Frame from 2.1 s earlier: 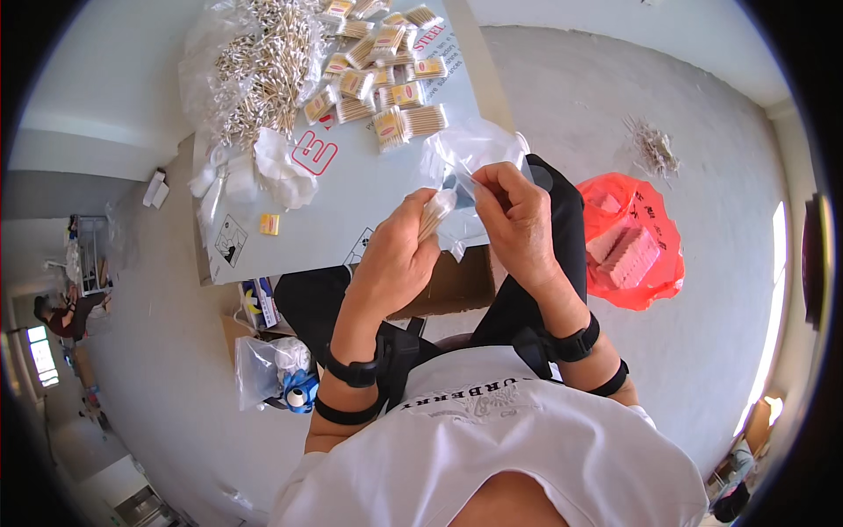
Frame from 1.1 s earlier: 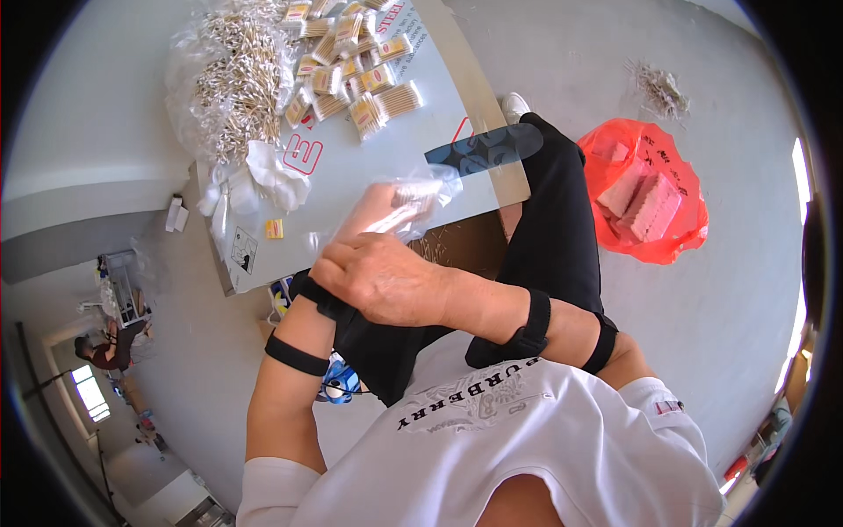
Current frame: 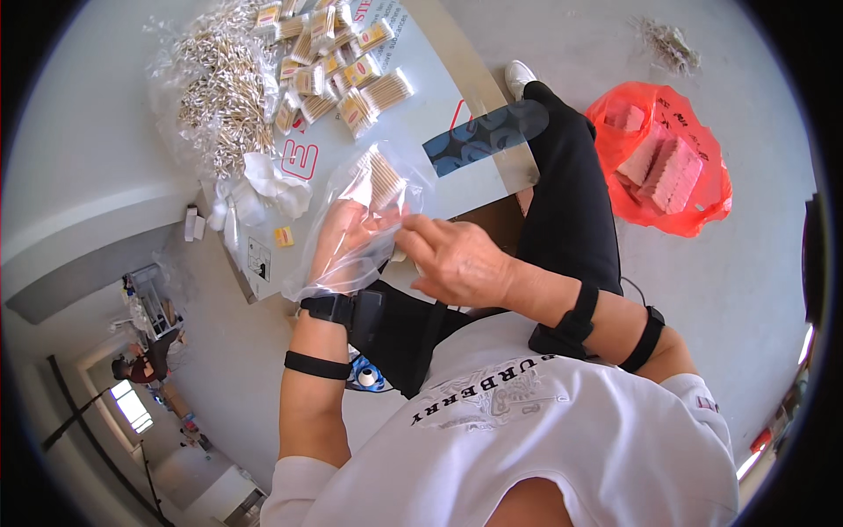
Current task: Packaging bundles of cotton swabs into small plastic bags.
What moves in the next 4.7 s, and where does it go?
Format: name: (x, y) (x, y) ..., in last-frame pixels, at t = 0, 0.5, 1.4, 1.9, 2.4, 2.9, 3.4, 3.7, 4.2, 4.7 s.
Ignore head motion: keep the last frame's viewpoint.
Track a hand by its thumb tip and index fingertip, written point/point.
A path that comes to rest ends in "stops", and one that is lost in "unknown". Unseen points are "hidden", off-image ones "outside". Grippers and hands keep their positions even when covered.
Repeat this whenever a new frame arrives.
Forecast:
clear plastic zip bag: (361, 221) (358, 230) (358, 214) (369, 214) (367, 241) (395, 233) (387, 236) (404, 234) (402, 241) (400, 229)
pack of cotton swabs with yellow label: (378, 182) (396, 193) (400, 182) (406, 175) (412, 200) (439, 192) (433, 192) stops
pack of cotton swabs with yellow label: (357, 112) (357, 112) (357, 112) (357, 112) (357, 112) (357, 112) (357, 112) (357, 112) (354, 114) (310, 274)
left hand: (370, 188)/(381, 174) (389, 217)/(388, 196) (395, 177)/(401, 183) (395, 183)/(401, 174) (396, 219)/(401, 219) (420, 204)/(422, 201) (417, 226)/(406, 192) (252, 192)/(262, 180) (372, 124)/(345, 123) (306, 294)/(301, 266)
right hand: (427, 275)/(412, 233) (360, 261)/(348, 250) (387, 137)/(390, 132) (403, 220)/(401, 229) (405, 239)/(404, 248) (438, 248)/(446, 252) (461, 213)/(442, 174) (476, 205)/(453, 172) (472, 210)/(449, 172) (465, 209)/(449, 167)

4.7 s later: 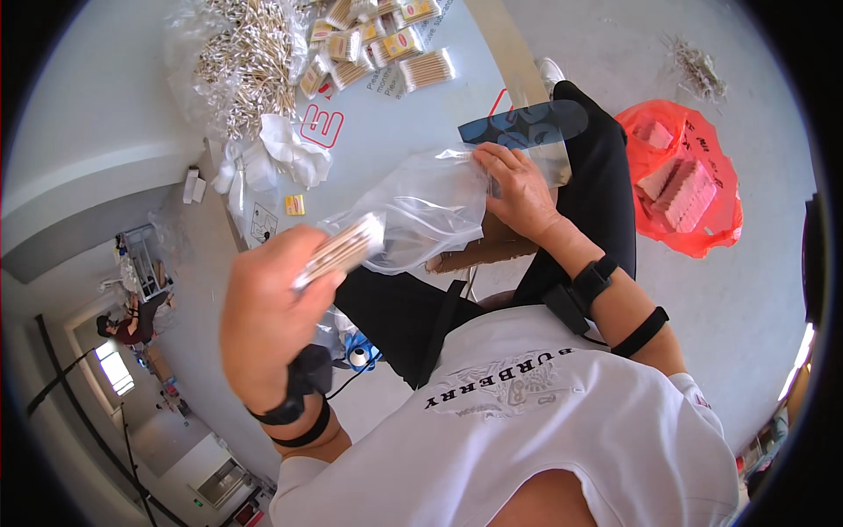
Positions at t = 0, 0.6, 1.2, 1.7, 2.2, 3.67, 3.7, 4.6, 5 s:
clear plastic zip bag: (421, 211) (430, 187) (429, 193) (414, 192) (430, 213) (466, 176) (468, 175) (484, 154) (503, 143)
pack of cotton swabs with yellow label: (464, 171) (474, 176) (473, 173) (473, 174) (443, 200) hidden hidden hidden hidden
pack of cotton swabs with yellow label: (342, 250) (428, 193) (436, 191) (442, 190) (417, 208) hidden hidden hidden hidden
left hand: (330, 272)/(327, 240) (397, 218)/(409, 201) (395, 217)/(391, 199) (342, 202)/(307, 155) (357, 215)/(331, 166) (392, 200)/(383, 157) (394, 202)/(386, 157) (442, 171)/(440, 124) (456, 151)/(448, 125)
right hand: (490, 198)/(481, 154) (488, 199)/(478, 154) (490, 201)/(479, 154) (491, 191)/(479, 151) (518, 165)/(494, 140) (472, 187)/(467, 179) (475, 186)/(467, 177) (467, 157)/(460, 153) (471, 145)/(461, 129)

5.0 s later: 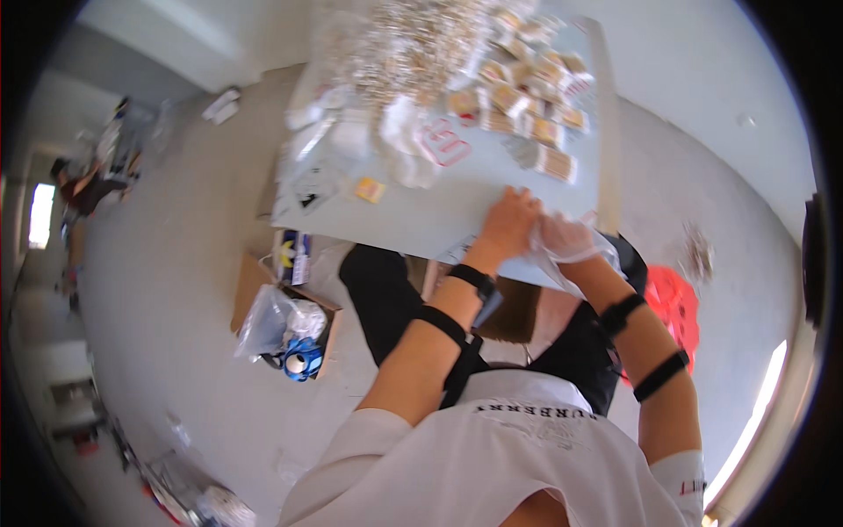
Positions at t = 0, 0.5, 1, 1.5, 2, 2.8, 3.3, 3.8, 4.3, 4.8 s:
clear plastic zip bag: (569, 248) (549, 238) (558, 236) (569, 244) (570, 243) (599, 248) (564, 241) (522, 232) (520, 233) (537, 232)
pack of cotton swabs with yellow label: hidden hidden (528, 224) (533, 223) (541, 215) (556, 225) (540, 221) hidden hidden hidden
left hand: (527, 234)/(536, 212) (528, 240)/(524, 210) (552, 252)/(553, 260) (545, 251)/(539, 261) (559, 268)/(559, 267) (575, 308)/(586, 300) (552, 245)/(562, 208) (537, 246)/(552, 204) (532, 242)/(532, 220) (548, 236)/(559, 225)
right hand: (546, 236)/(547, 221) (531, 229)/(537, 216) (537, 236)/(547, 225) (539, 234)/(550, 224) (540, 232)/(546, 230) (614, 273)/(625, 253) (561, 291)/(577, 287) (560, 258)/(571, 217) (556, 249)/(566, 218) (568, 261)/(578, 220)

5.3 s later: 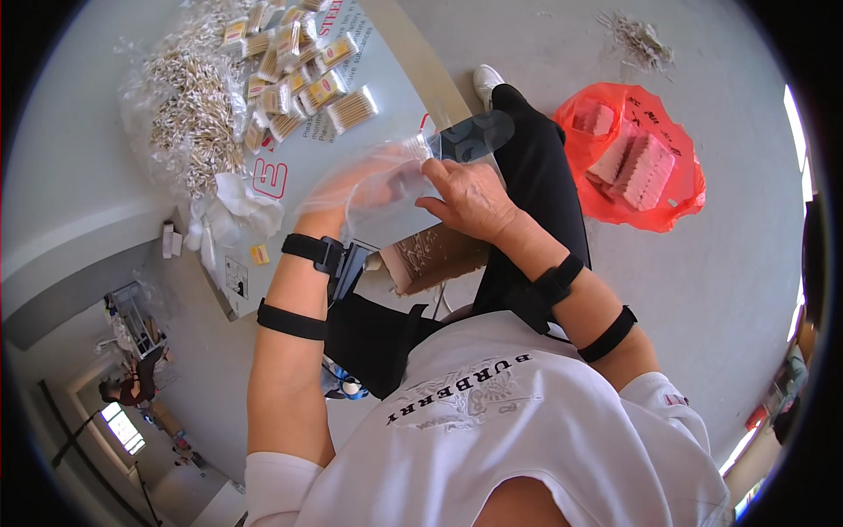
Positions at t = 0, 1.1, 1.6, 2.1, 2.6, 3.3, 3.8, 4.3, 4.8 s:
clear plastic zip bag: (375, 184) (363, 186) (374, 192) (394, 204) (387, 206) (387, 206) (387, 206) (374, 200) (364, 179)
pack of cotton swabs with yellow label: (352, 109) (352, 109) (352, 109) (355, 115) (329, 145) (309, 163) (297, 145) (335, 328) (387, 233)
pack of cotton swabs with yellow label: (321, 91) (321, 91) (321, 91) (321, 91) (319, 93) (338, 101) (281, 99) (311, 307) hidden
left hand: (403, 183)/(412, 170) (387, 171)/(394, 173) (322, 128)/(321, 112) (348, 132)/(342, 110) (327, 155)/(320, 150) (311, 170)/(295, 147) (304, 147)/(281, 125) (336, 334)/(312, 332) (378, 244)/(376, 232)
right hand: (429, 201)/(432, 171) (413, 199)/(421, 199) (433, 197)/(441, 198) (468, 166)/(472, 163) (332, 98)/(333, 83) (326, 101)/(329, 84) (289, 113)/(291, 104) (397, 217)/(394, 205) (367, 218)/(374, 215)

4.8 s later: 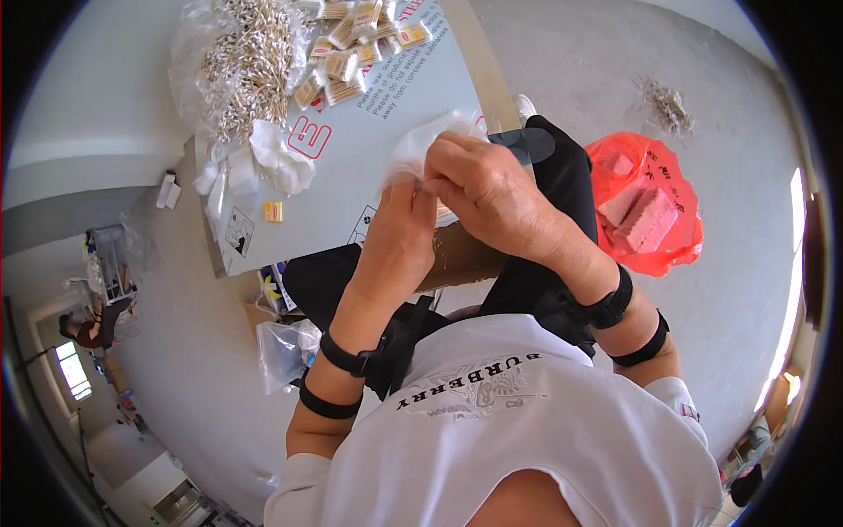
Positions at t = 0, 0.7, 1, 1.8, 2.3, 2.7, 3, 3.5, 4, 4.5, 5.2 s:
clear plastic zip bag: (424, 152) (412, 159) (418, 163) (417, 161) (422, 160) (423, 153) (419, 157) (435, 151) (433, 138) (464, 125) (471, 129)
pack of cotton swabs with yellow label: (439, 204) hidden hidden (430, 165) (427, 167) hidden hidden hidden (458, 146) hidden hidden
left hand: (423, 214)/(426, 201) (399, 171)/(403, 140) (418, 160)/(421, 141) (421, 166)/(425, 141) (415, 178)/(423, 146) (425, 165)/(438, 148) (397, 168)/(406, 161) (425, 152)/(424, 143) (379, 140)/(370, 143) (398, 133)/(394, 131) (407, 129)/(404, 123)
right hand: (436, 178)/(446, 176) (461, 174)/(440, 133) (460, 180)/(439, 128) (443, 178)/(432, 113) (455, 165)/(434, 126) (439, 132)/(440, 116) (454, 128)/(458, 123) (452, 134)/(456, 138) (458, 91)/(468, 86) (441, 147)/(442, 142) (445, 144)/(447, 133)

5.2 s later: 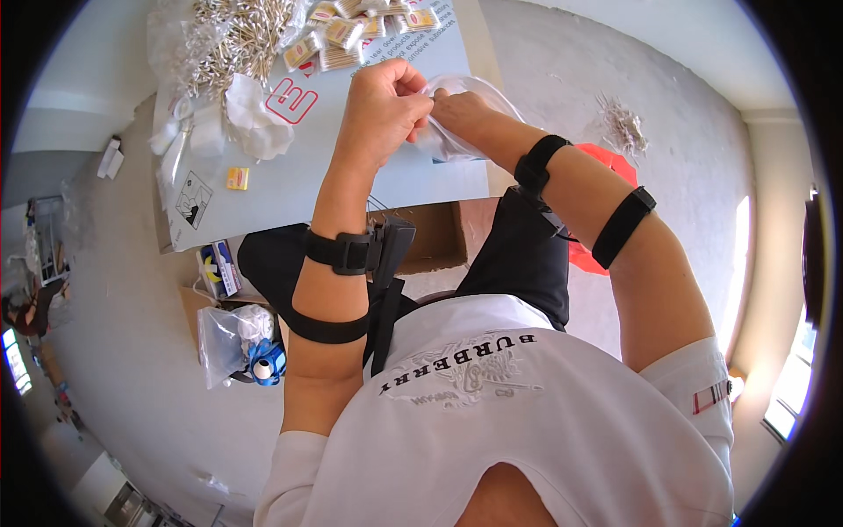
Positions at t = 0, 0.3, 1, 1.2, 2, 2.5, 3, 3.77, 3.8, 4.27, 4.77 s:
clear plastic zip bag: (464, 119) (462, 117) (473, 123) (463, 121) (471, 127) (479, 114) (477, 112) (439, 120) (441, 124) (436, 127) (414, 126)
left hand: (428, 101)/(426, 96) (423, 98)/(423, 85) (413, 138)/(423, 81) (410, 148)/(411, 85) (431, 139)/(424, 96) (423, 136)/(423, 97) (416, 135)/(412, 94) (440, 136)/(442, 140) (443, 136)/(444, 139) (452, 124)/(463, 113) (437, 126)/(437, 115)
right hand: (435, 128)/(436, 119) (444, 128)/(446, 124) (439, 124)/(429, 109) (432, 128)/(415, 124) (438, 134)/(428, 123) (457, 117)/(446, 106) (544, 99)/(563, 92) (500, 99)/(508, 105) (498, 101)/(508, 107) (511, 114)/(505, 83) (457, 148)/(451, 90)

